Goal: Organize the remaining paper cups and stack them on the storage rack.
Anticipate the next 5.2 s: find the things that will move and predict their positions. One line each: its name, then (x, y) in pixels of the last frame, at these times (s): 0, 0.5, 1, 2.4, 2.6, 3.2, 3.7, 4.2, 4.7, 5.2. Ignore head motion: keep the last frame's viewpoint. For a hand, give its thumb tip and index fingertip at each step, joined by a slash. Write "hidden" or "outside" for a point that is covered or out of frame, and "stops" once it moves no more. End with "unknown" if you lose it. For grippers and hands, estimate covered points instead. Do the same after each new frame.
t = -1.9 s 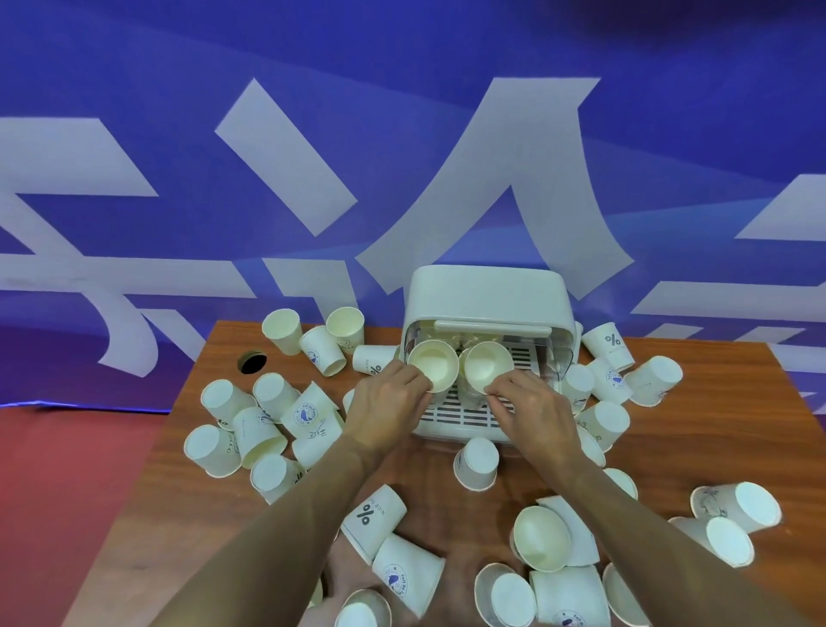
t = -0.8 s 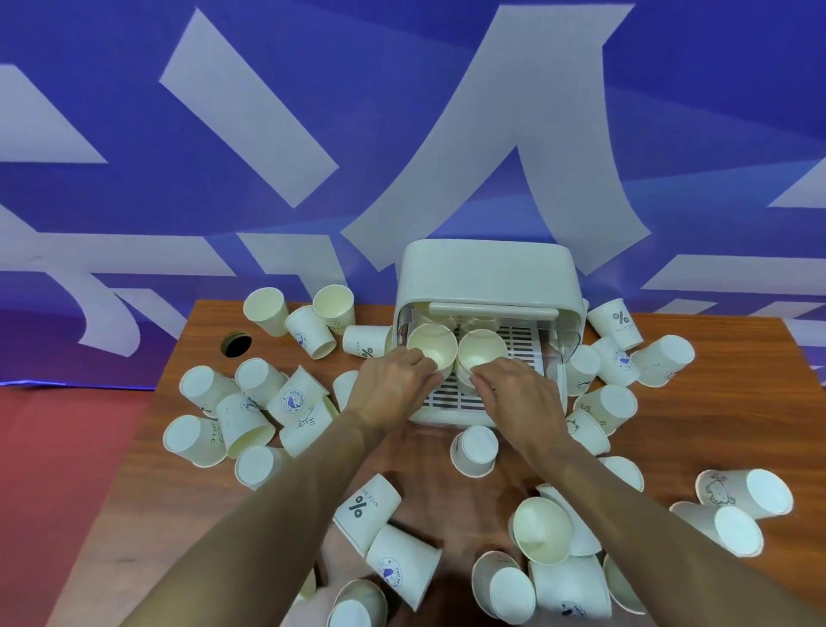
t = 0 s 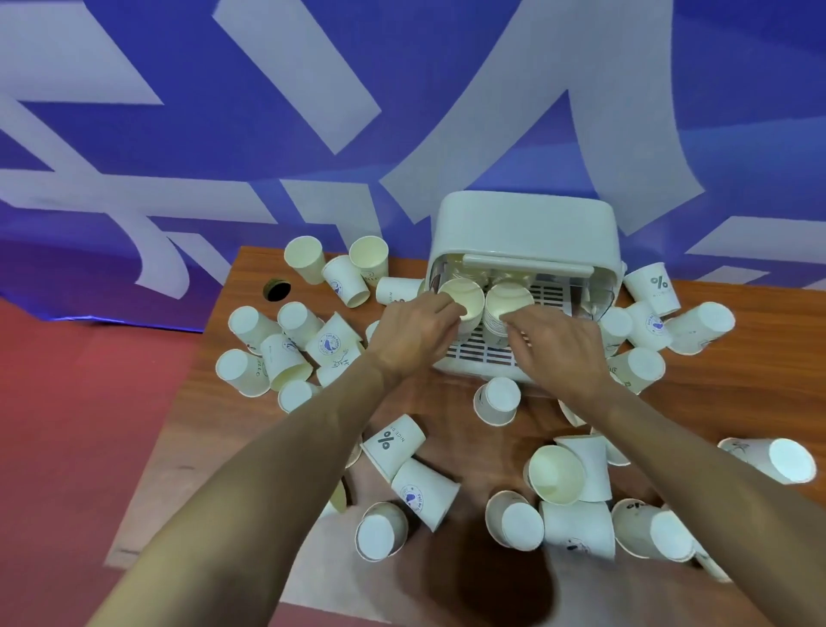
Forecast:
white printed paper cup: (285, 361) (285, 361) (285, 361) (309, 345) (322, 325) (356, 292) (442, 270) (444, 297) (451, 299) (456, 301)
paper cup with blue logo: (333, 341) (333, 341) (333, 341) (341, 320) (353, 310) (414, 312) (494, 291) (543, 305) (526, 309) (520, 308)
left hand: (454, 321)/(453, 315) (309, 333)/(312, 335) (206, 356)/(215, 356) (278, 333)/(288, 339) (290, 319)/(302, 324) (335, 307)/(331, 310) (443, 287)/(431, 281) (439, 331)/(423, 330) (430, 335)/(427, 332) (449, 320)/(447, 321)
right hand: (517, 327)/(508, 319) (423, 352)/(411, 348) (365, 356)/(354, 350) (340, 314)/(345, 309) (344, 307)/(354, 308) (406, 321)/(416, 319) (497, 305)/(505, 306) (543, 346)/(545, 340) (531, 346)/(532, 341) (514, 334)/(518, 327)

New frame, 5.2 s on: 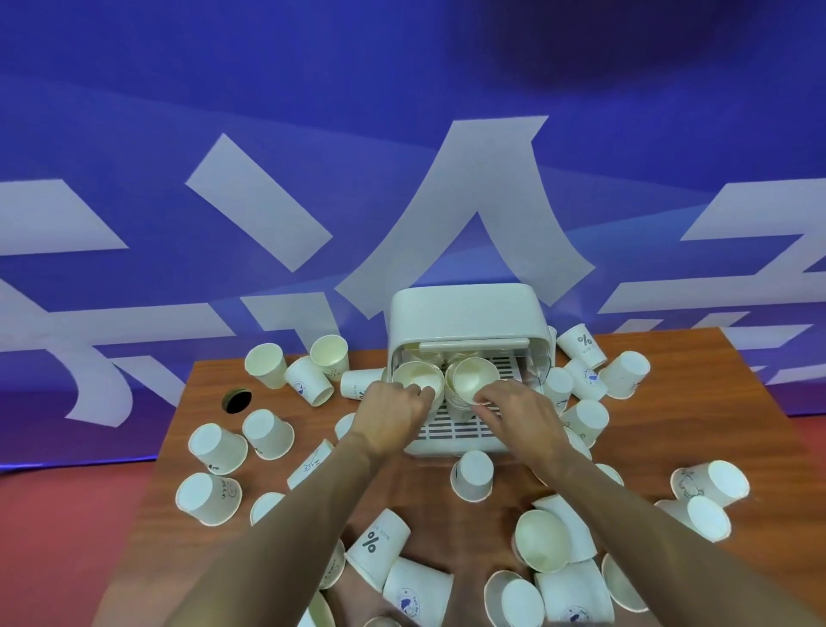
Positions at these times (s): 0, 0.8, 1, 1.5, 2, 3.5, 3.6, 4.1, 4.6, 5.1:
white paper cup: (266, 365) (266, 365) (266, 365) (266, 365) (266, 365) (266, 365) (266, 365) (266, 365) (267, 359) (254, 345)
left hand: (414, 403)/(413, 405) (415, 403)/(418, 402) (425, 400)/(421, 399) (423, 400)/(432, 397) (379, 393)/(382, 389) (111, 438)/(121, 437) (135, 436)/(143, 431) (202, 398)/(211, 393) (258, 368)/(262, 371) (245, 355)/(242, 361)
right hand: (475, 407)/(478, 399) (470, 404)/(472, 406) (469, 400)/(470, 401) (467, 395)/(474, 403) (485, 404)/(479, 395) (230, 425)/(230, 417) (235, 419)/(235, 411) (263, 382)/(258, 379) (317, 363)/(325, 356) (321, 358)/(328, 355)

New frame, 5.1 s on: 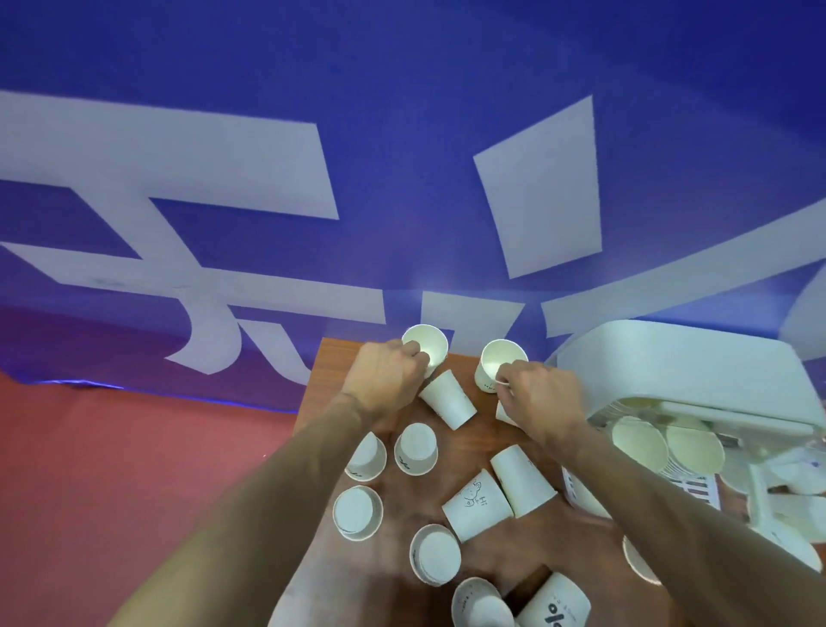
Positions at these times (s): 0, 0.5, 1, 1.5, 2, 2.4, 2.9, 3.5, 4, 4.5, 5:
white paper cup: (425, 349) (550, 391) (679, 473) (723, 477) (707, 464) (670, 464) (653, 454) (639, 446) (631, 443) (633, 441) (669, 451)
white paper cup: (501, 363) (632, 435) (740, 478) (776, 476) (755, 469) (747, 478) (720, 469) (704, 467) (691, 445) (687, 440) (725, 454)
stack of white paper cups: (634, 450) (634, 450) (634, 450) (634, 450) (634, 450) (634, 450) (634, 450) (634, 450) (634, 450) (633, 459) (665, 468)
stack of white paper cups: (687, 455) (687, 455) (687, 455) (687, 455) (687, 455) (687, 455) (687, 455) (687, 455) (687, 455) (686, 458) (721, 470)
left hand: (422, 364)/(414, 367) (547, 428)/(533, 435) (679, 517)/(667, 525) (726, 509)/(722, 532) (685, 502)/(705, 518) (650, 519)/(675, 516) (632, 504)/(653, 505) (640, 484)/(637, 485) (617, 482)/(629, 480) (645, 467)/(622, 464) (680, 480)/(657, 475)
right hand: (502, 381)/(504, 376) (641, 485)/(648, 478) (760, 536)/(765, 528) (804, 528)/(808, 519) (786, 512)/(791, 512) (779, 517)/(773, 518) (735, 507)/(733, 501) (726, 504)/(719, 492) (714, 482)/(705, 467) (705, 466)/(682, 451) (743, 497)/(734, 485)

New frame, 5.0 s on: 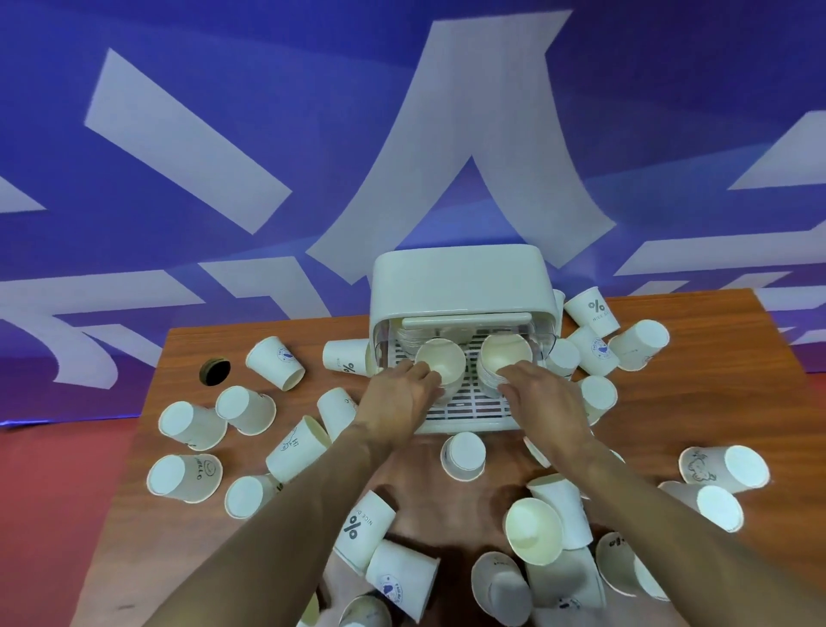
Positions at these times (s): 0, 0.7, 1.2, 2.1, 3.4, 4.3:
white paper cup: (440, 362) (480, 361) (517, 351) (525, 350) stops
white printed paper cup: (338, 411) (338, 411) (338, 411) (338, 411) (338, 411) (319, 417)
stack of white paper cups: (441, 378) (479, 374) (514, 364) stops
left hand: (441, 385)/(429, 385) (472, 387)/(460, 387) (506, 370)/(499, 372) (340, 421)/(344, 415) (205, 359)/(215, 350) (273, 337)/(272, 338)
right hand: (510, 388)/(506, 380) (513, 360)/(512, 321) (534, 389)/(547, 354) (526, 482)/(516, 473) (331, 414)/(343, 415) (331, 427)/(337, 427)

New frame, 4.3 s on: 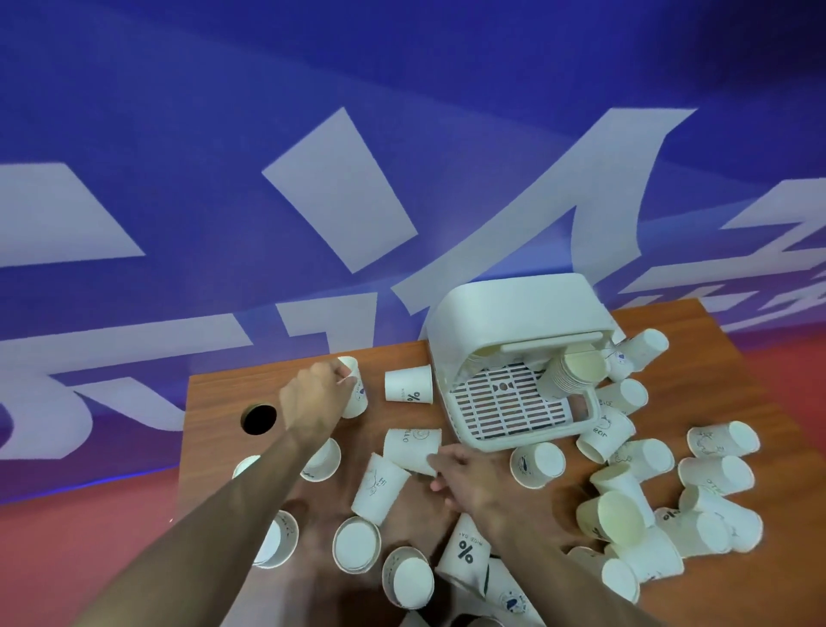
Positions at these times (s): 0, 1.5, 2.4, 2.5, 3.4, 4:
paper cup with blue logo: (351, 388) (497, 394) (485, 397) (485, 397) (490, 397) (491, 401)
white printed paper cup: (413, 450) (533, 382) (519, 389) (518, 390) (534, 387) (536, 391)
left hand: (349, 376)/(345, 376) (510, 417)/(506, 418) (495, 413)/(491, 415) (492, 414)/(490, 415) (494, 428)/(504, 416) (566, 472)/(574, 466)
right hand: (430, 458)/(432, 457) (553, 409)/(547, 403) (540, 405)/(528, 405) (540, 406)/(527, 405) (560, 409)/(545, 392) (680, 504)/(668, 487)

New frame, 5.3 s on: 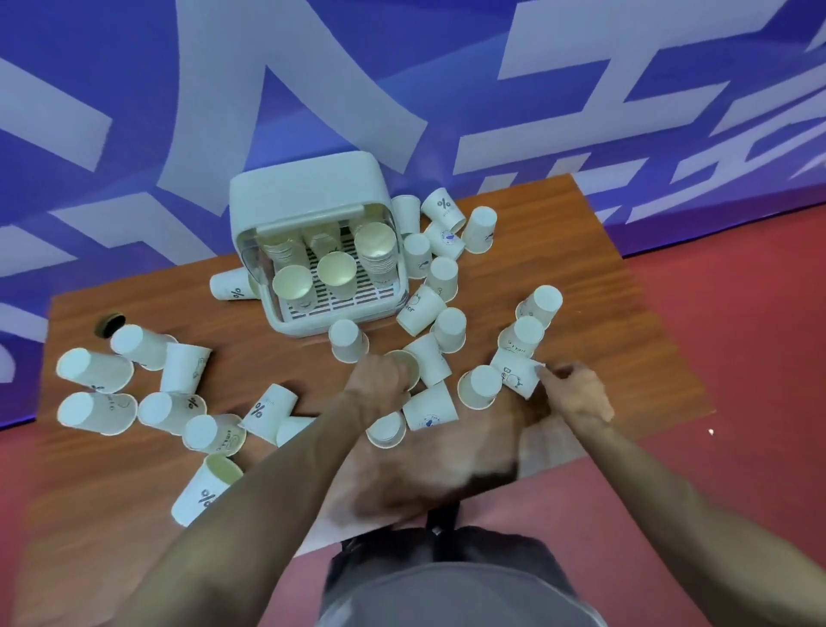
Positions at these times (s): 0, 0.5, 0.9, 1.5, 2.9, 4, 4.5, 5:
white paper cup: (401, 370) (402, 364) (401, 357) (353, 341) (267, 266) (281, 276) stops
white printed paper cup: (518, 372) (516, 369) (520, 349) (399, 331) (313, 251) (318, 266) (313, 258) (311, 258)
left hand: (403, 386)/(391, 389) (391, 375)/(386, 387) (397, 376)/(387, 384) (352, 377)/(345, 382) (272, 284)/(273, 293) (294, 309)/(281, 313) (291, 292)/(281, 305) (281, 299)/(283, 289)
right hand: (540, 364)/(549, 370) (526, 377)/(532, 380) (513, 376)/(515, 376) (411, 353)/(406, 346) (341, 283)/(337, 278) (336, 294)/(335, 291) (331, 286)/(330, 284) (336, 291)/(330, 274)

